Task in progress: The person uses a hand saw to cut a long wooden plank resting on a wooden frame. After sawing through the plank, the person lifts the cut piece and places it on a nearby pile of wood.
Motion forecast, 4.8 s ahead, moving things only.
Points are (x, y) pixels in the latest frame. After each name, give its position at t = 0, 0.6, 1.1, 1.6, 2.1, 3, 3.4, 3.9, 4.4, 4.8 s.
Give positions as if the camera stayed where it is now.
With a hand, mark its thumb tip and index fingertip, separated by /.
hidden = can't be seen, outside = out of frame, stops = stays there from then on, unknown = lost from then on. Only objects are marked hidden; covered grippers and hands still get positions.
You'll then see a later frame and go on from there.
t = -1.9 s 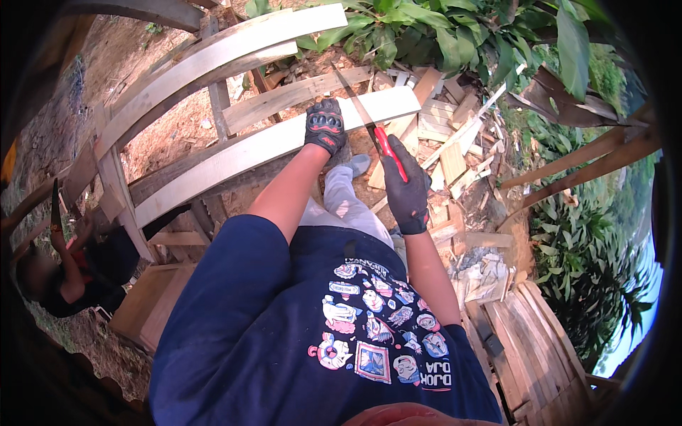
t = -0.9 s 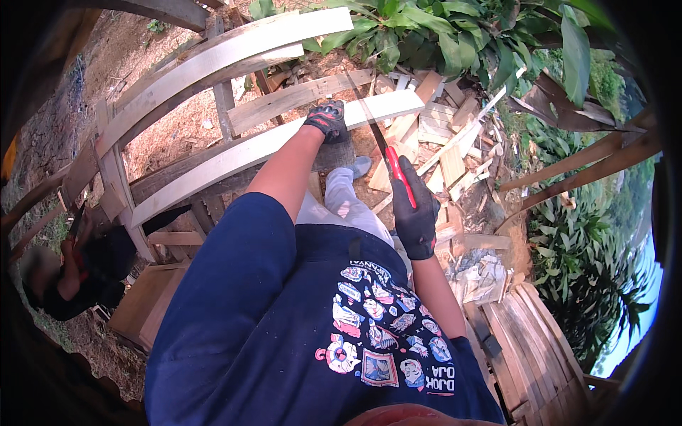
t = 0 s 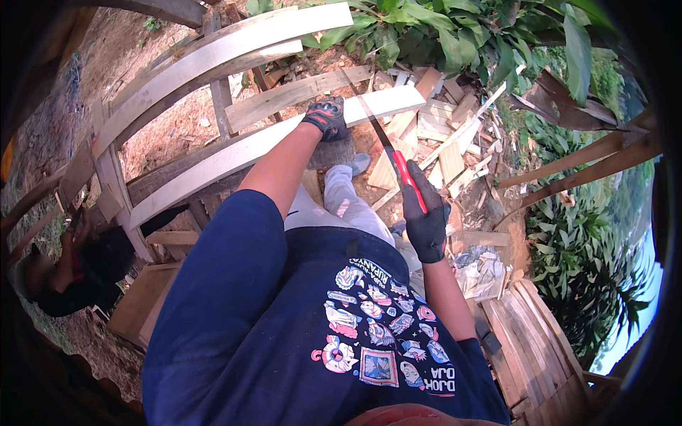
hand saw with red handle: (386, 142) (389, 143) (408, 186) (392, 155) (378, 109) (409, 181) (375, 108) (386, 139) (394, 165) (372, 121)
long pale wooden plank: (262, 144) (263, 142) (261, 142) (262, 139) (299, 118) (258, 143) (258, 143) (259, 134) (257, 128) (253, 129)
left hand: (338, 124)/(335, 108) (336, 124)/(335, 107) (332, 124)/(334, 107) (337, 117)/(334, 104) (335, 117)/(328, 97) (338, 115)/(333, 102) stops
right hand: (406, 192)/(409, 169) (410, 190)/(413, 168) (429, 238)/(435, 213) (402, 197)/(409, 171) (373, 144)/(375, 123) (423, 228)/(429, 202) (390, 148)/(393, 125) (404, 179)/(408, 157) (404, 211)/(410, 188) (382, 162)/(389, 140)

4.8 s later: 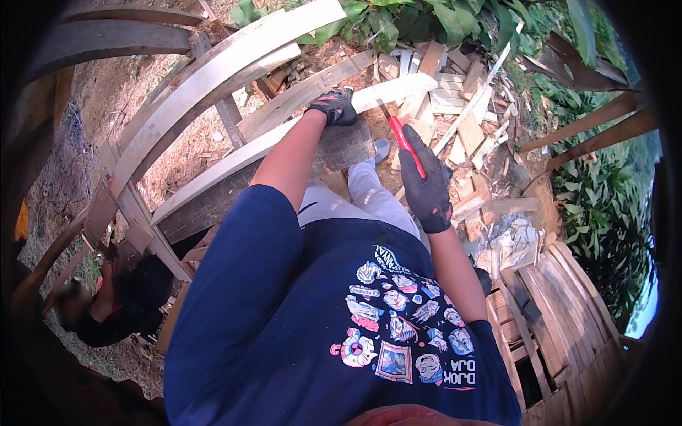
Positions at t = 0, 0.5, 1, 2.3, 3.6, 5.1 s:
hand saw with red handle: (389, 117) (380, 99) (411, 158) (426, 207) (418, 187) (394, 139)
long pale wooden plank: (269, 140) (270, 141) (273, 140) (272, 145) (285, 171) (282, 174)
left hand: (350, 113)/(348, 101) (349, 115)/(348, 104) (345, 117)/(353, 111) (284, 146)/(283, 139) (306, 170)/(305, 151) (309, 173)/(305, 150)
right hand: (406, 158)/(409, 134) (400, 140)/(405, 118) (434, 222)/(440, 196) (440, 261)/(449, 236) (439, 235)/(445, 212) (404, 178)/(406, 155)

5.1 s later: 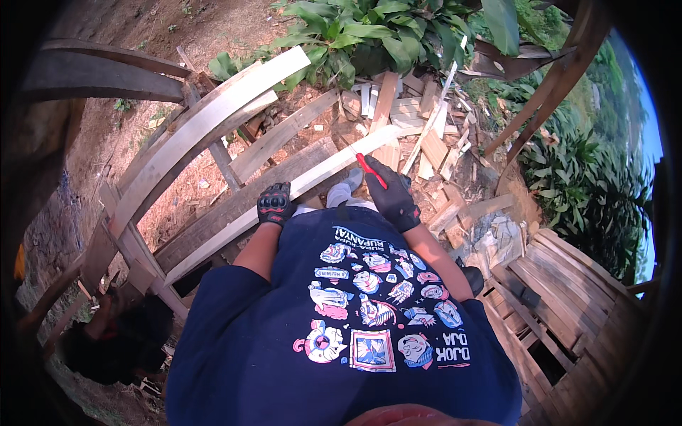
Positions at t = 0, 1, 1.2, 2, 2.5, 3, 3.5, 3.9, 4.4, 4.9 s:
hand saw with red handle: (358, 155) (378, 183) (385, 190) (390, 197) (359, 157) (362, 161) (390, 196) (350, 148) (393, 199) (351, 149)
right hand: (372, 184)/(370, 166) (403, 211)/(400, 192) (415, 228)/(414, 205) (419, 241)/(419, 218) (382, 183)/(381, 167) (380, 197)/(380, 177) (419, 240)/(419, 217) (366, 169)/(366, 155) (422, 244)/(421, 221) (364, 168)/(364, 153)

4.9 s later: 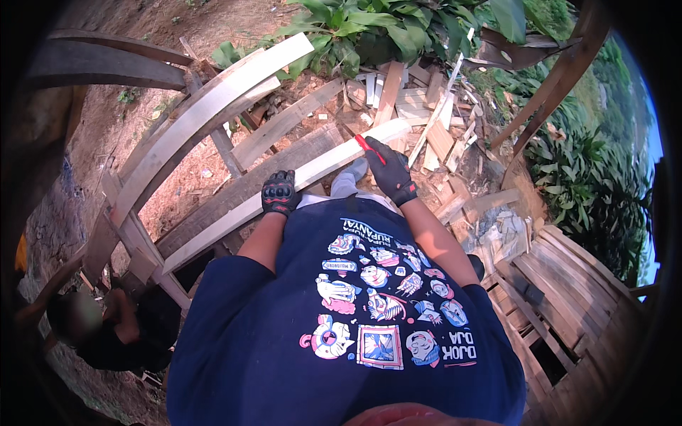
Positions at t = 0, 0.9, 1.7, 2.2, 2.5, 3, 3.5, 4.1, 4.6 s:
hand saw with red handle: (356, 136) (357, 132) (429, 168) (387, 174) (407, 153) (321, 166) (300, 178) (304, 194) (310, 180)
long pale wooden plank: (276, 193) (258, 203) (260, 201) (251, 204) (250, 203) (241, 214) (239, 210) (244, 209) (245, 210)
left hand: (295, 190)/(291, 173) (296, 192)/(292, 175) (295, 191)/(290, 174) (295, 180)/(294, 174) (289, 177)/(287, 168) (260, 210)/(243, 192) (250, 210)/(242, 191) (251, 218)/(242, 195) (252, 219)/(241, 194)
right hand: (369, 156)/(370, 142) (365, 149)/(367, 136) (446, 206)/(450, 193) (408, 235)/(401, 208) (420, 199)/(419, 172) (334, 201)/(325, 177) (297, 223)/(289, 200) (289, 244)/(295, 224) (306, 223)/(313, 201)

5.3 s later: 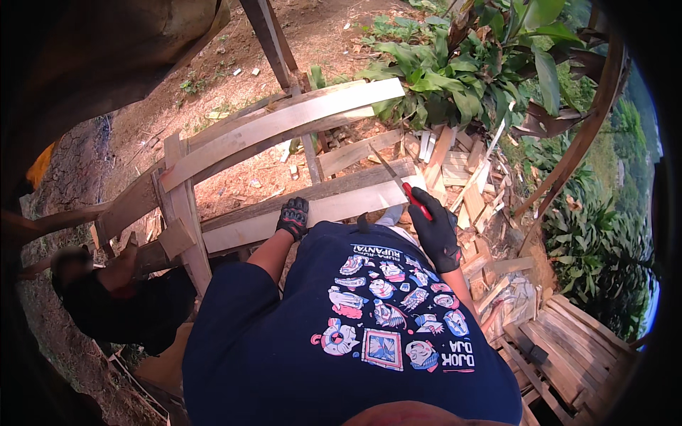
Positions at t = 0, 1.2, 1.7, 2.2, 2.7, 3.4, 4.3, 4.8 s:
hand saw with red handle: (399, 181) (377, 218) (340, 203) (334, 204) stops
long pale wooden plank: (300, 214) (295, 178) (216, 176) (110, 241) (118, 293) (137, 219) (145, 196) (143, 225)
brownish wooden plank: (360, 150) (360, 150) (360, 150) (360, 150) (360, 150) (390, 136) (385, 105) (273, 169)
left hand: (310, 225)/(304, 203) (284, 210)/(275, 168) (228, 229)/(193, 186) (175, 262)/(131, 248) (164, 280)/(124, 282) (199, 226)/(149, 213) (195, 213)/(153, 193) (194, 234)/(155, 216)
right hand: (414, 209)/(418, 192) (437, 220)/(421, 215) (380, 182)/(394, 172) (347, 166)/(344, 149) (329, 162)/(322, 155) (397, 141)/(400, 132) (535, 48)/(550, 9) unknown

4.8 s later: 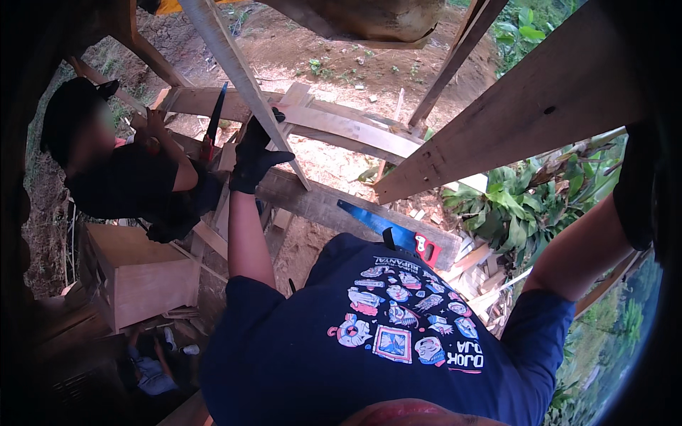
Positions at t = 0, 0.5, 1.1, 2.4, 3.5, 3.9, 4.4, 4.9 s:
long pale wooden plank: (261, 112) (264, 111) (312, 87) (312, 80) (523, 310) (525, 359) (508, 404) outside
brownish wooden plank: (467, 146) (348, 98) (299, 65) (337, 69) (509, 315) (508, 361) hidden hidden
left hand: (290, 158)/(280, 115) (292, 156)/(279, 114) (312, 156)/(296, 109) (326, 150)/(319, 119) (452, 289)/(480, 270) (490, 333)/(519, 321) (493, 378)/(514, 376) (475, 370)/(497, 373)

